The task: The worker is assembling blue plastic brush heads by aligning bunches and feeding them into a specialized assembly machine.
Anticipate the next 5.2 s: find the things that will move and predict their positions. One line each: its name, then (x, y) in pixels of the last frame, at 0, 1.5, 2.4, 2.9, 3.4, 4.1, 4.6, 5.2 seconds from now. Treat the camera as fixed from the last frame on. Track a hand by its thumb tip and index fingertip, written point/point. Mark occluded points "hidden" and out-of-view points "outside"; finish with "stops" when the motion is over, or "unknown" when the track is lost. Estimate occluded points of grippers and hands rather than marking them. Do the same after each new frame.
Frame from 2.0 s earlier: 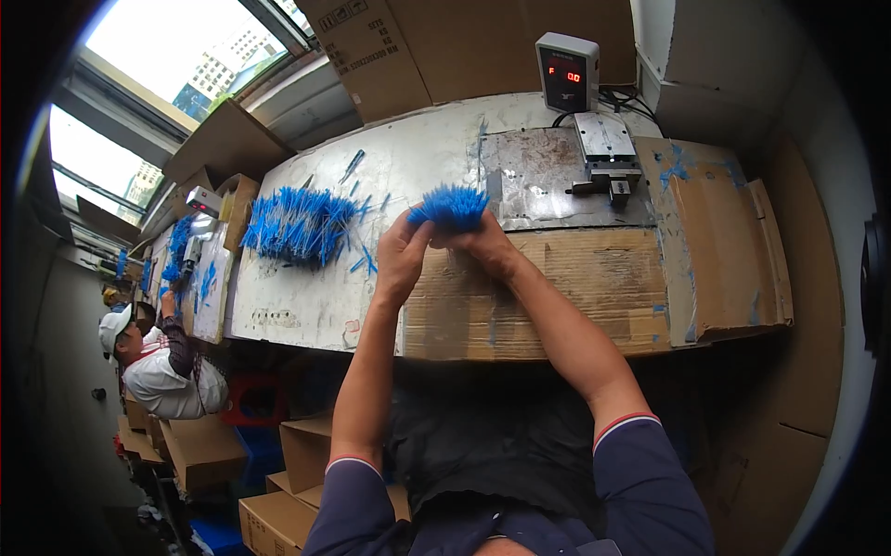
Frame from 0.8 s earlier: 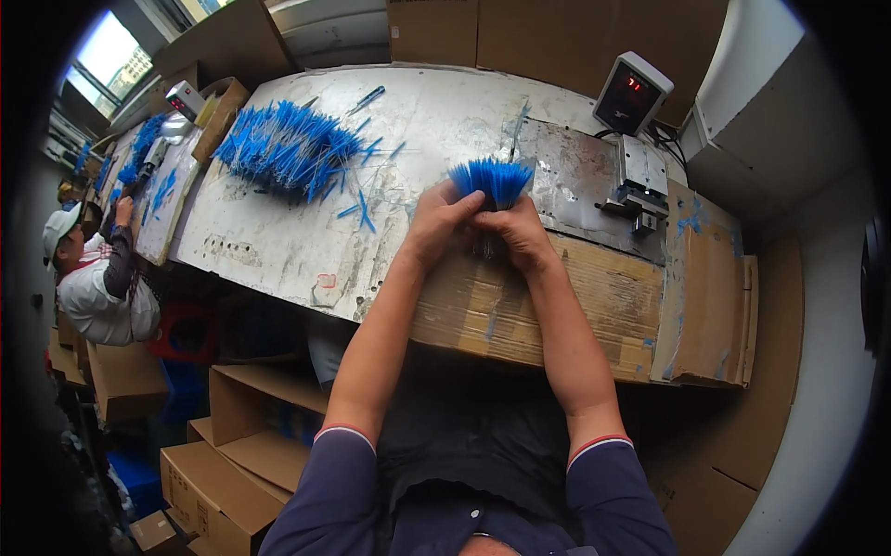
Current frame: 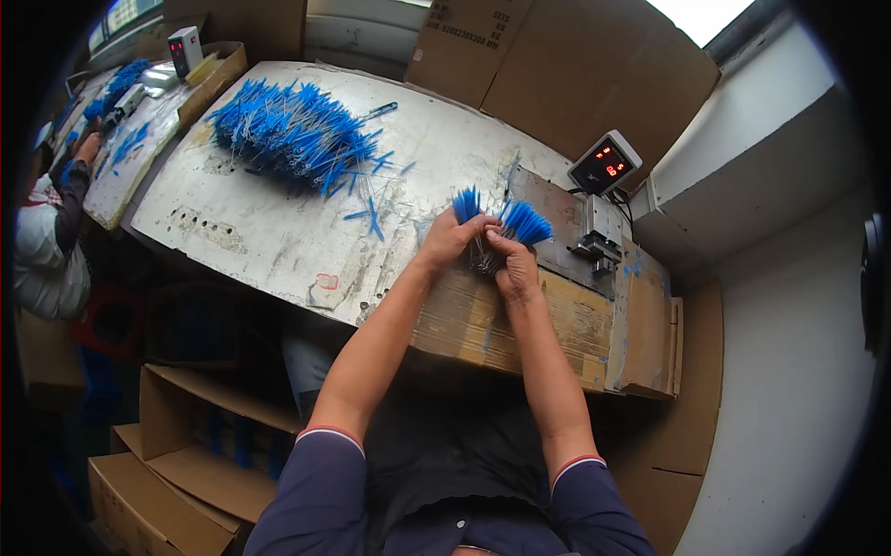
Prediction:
large bunch of blue-tipped wire brushes: (518, 231) (610, 287) (614, 283) (615, 282) (613, 284) (614, 290) (610, 297) (612, 279)
small bunch of blue-tipped wire brushes: (471, 218) (479, 186) stops
left hand: (486, 218)/(491, 221) (533, 233)/(535, 219) (560, 236)/(558, 230) (562, 236)/(559, 230) (570, 247)/(568, 241) (572, 253)/(571, 248) (577, 246)/(573, 242) (575, 237)/(570, 233)
right hand: (489, 234)/(493, 223) (589, 284)/(593, 290) (590, 276)/(594, 285) (589, 276)/(596, 284) (594, 275)/(596, 282) (598, 283)/(601, 284) (588, 291)/(591, 296) (585, 278)/(593, 281)

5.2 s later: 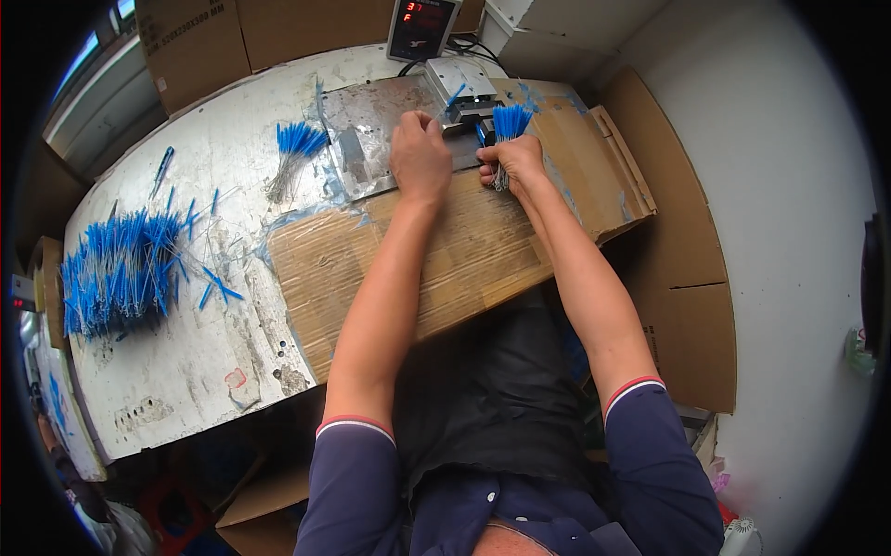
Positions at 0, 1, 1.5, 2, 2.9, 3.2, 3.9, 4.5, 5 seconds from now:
large bunch of blue-tipped wire brushes: (510, 135) (519, 151) (515, 153) (508, 137) (516, 147) (516, 151) (508, 136) (512, 149) (511, 138)
thin bunch of blue-tipped wire brushes: (451, 101) (462, 126) (461, 107) (454, 101) (466, 127) (466, 127) (455, 104) (464, 125) (447, 101)
left hand: (434, 121)/(426, 121) (449, 136)/(444, 136) (441, 127)/(436, 126) (433, 122)/(428, 120) (447, 134)/(443, 133) (447, 136)/(442, 135) (433, 120)/(427, 116) (447, 133)/(441, 134) (428, 128)/(425, 129)

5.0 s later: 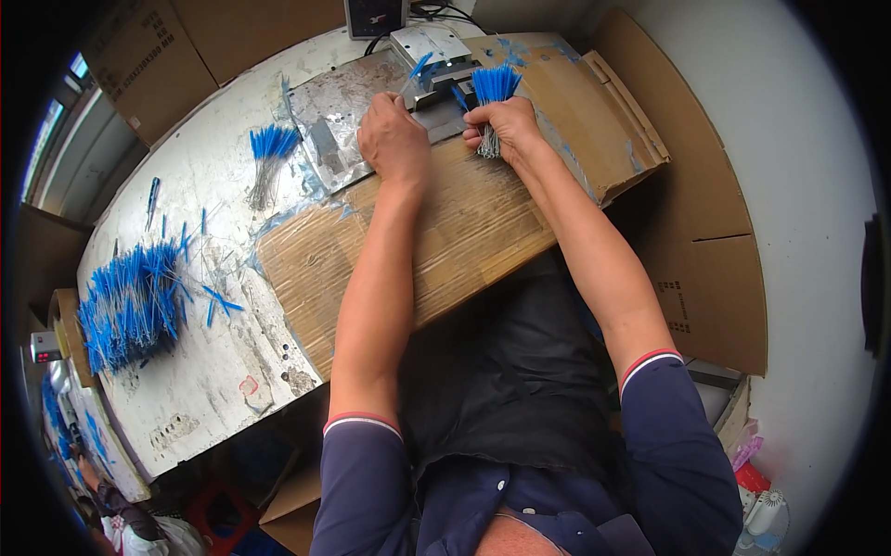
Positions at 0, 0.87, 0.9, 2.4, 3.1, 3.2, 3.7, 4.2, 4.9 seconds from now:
thin bunch of blue-tipped wire brushes: (416, 71) (440, 85) (439, 86) (416, 64) (433, 76) (437, 81) (435, 85) (412, 66) (433, 80)
left hand: (402, 102)/(398, 104) (419, 101)/(413, 102) (420, 102)/(414, 102) (404, 93)/(398, 95) (418, 99)/(411, 100) (420, 101)/(415, 101) (418, 103)/(413, 103) (400, 94)/(396, 96) (417, 101)/(413, 101)

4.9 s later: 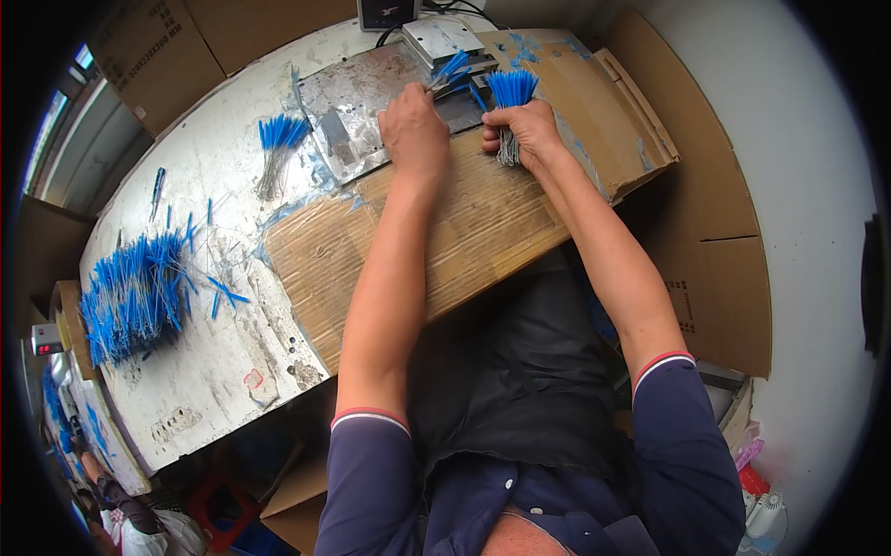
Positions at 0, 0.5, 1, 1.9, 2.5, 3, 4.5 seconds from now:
large bunch of blue-tipped wire brushes: (511, 103) (507, 97) (504, 90) (514, 103) (494, 92) (496, 94) (504, 97)
thin bunch of blue-tipped wire brushes: (447, 74) (446, 75) (434, 62) (456, 80) (430, 62) (425, 58) (442, 75)
right hand: (485, 115)/(490, 118) (482, 113)/(492, 113) (476, 101)/(481, 104) (488, 108)/(490, 110) (474, 106)/(478, 110) (475, 103)/(477, 106) (477, 108)/(485, 109)

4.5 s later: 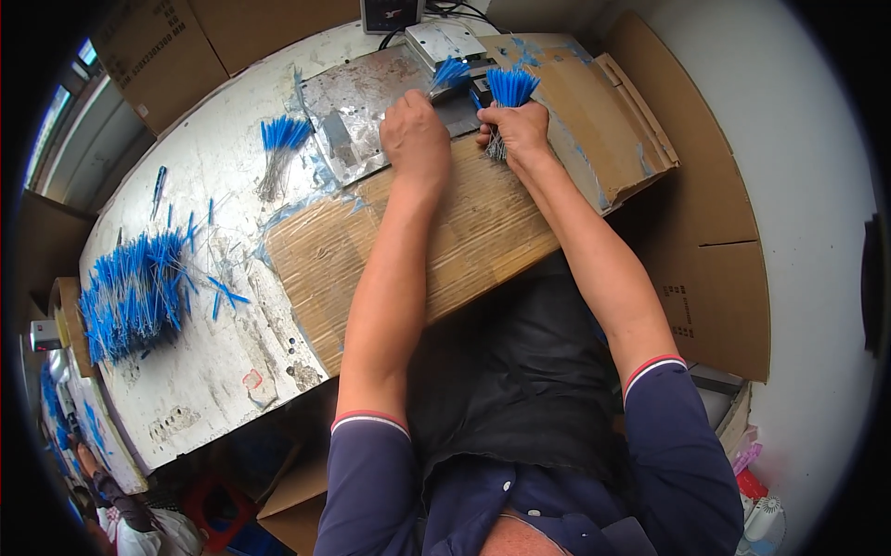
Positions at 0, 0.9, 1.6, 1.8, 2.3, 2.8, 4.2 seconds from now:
thin bunch of blue-tipped wire brushes: (445, 78) (445, 68) (455, 82) (459, 89) (414, 71) (412, 67) (432, 67)
left hand: (426, 102)/(423, 104) (427, 94)/(421, 95) (435, 102)/(431, 104) (434, 110)/(434, 109) (407, 103)/(406, 105) (407, 98)/(405, 100) (424, 107)/(424, 105)

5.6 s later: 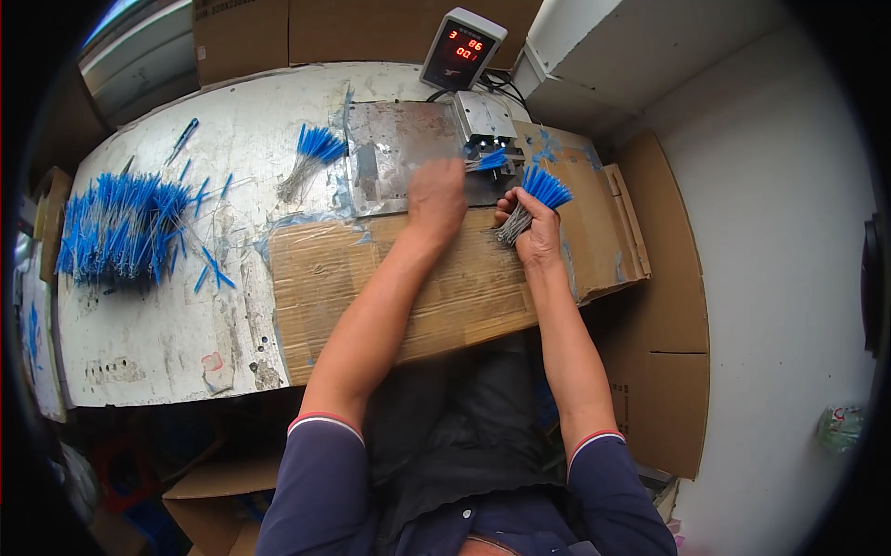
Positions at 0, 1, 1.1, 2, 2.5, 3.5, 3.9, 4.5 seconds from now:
large bunch of blue-tipped wire brushes: (535, 202) (517, 185) (518, 185) (527, 198) (517, 188) (517, 190) (520, 195) (514, 197)
thin bunch of blue-tipped wire brushes: (483, 164) (469, 138) (469, 139) (485, 165) (446, 127) (473, 145) (479, 156) (467, 136)
left hand: (457, 173)/(457, 172) (449, 159)/(445, 158) (449, 156)/(445, 155) (454, 178)/(456, 176) (442, 157)/(437, 156) (452, 166)/(446, 165) (457, 172)/(453, 168) (453, 160)/(449, 165)
right hand: (519, 190)/(517, 191) (492, 185)/(500, 184) (492, 184)/(499, 184) (504, 195)/(509, 197) (495, 191)/(497, 195) (502, 185)/(500, 188) (503, 189)/(503, 190) (495, 194)/(498, 193)

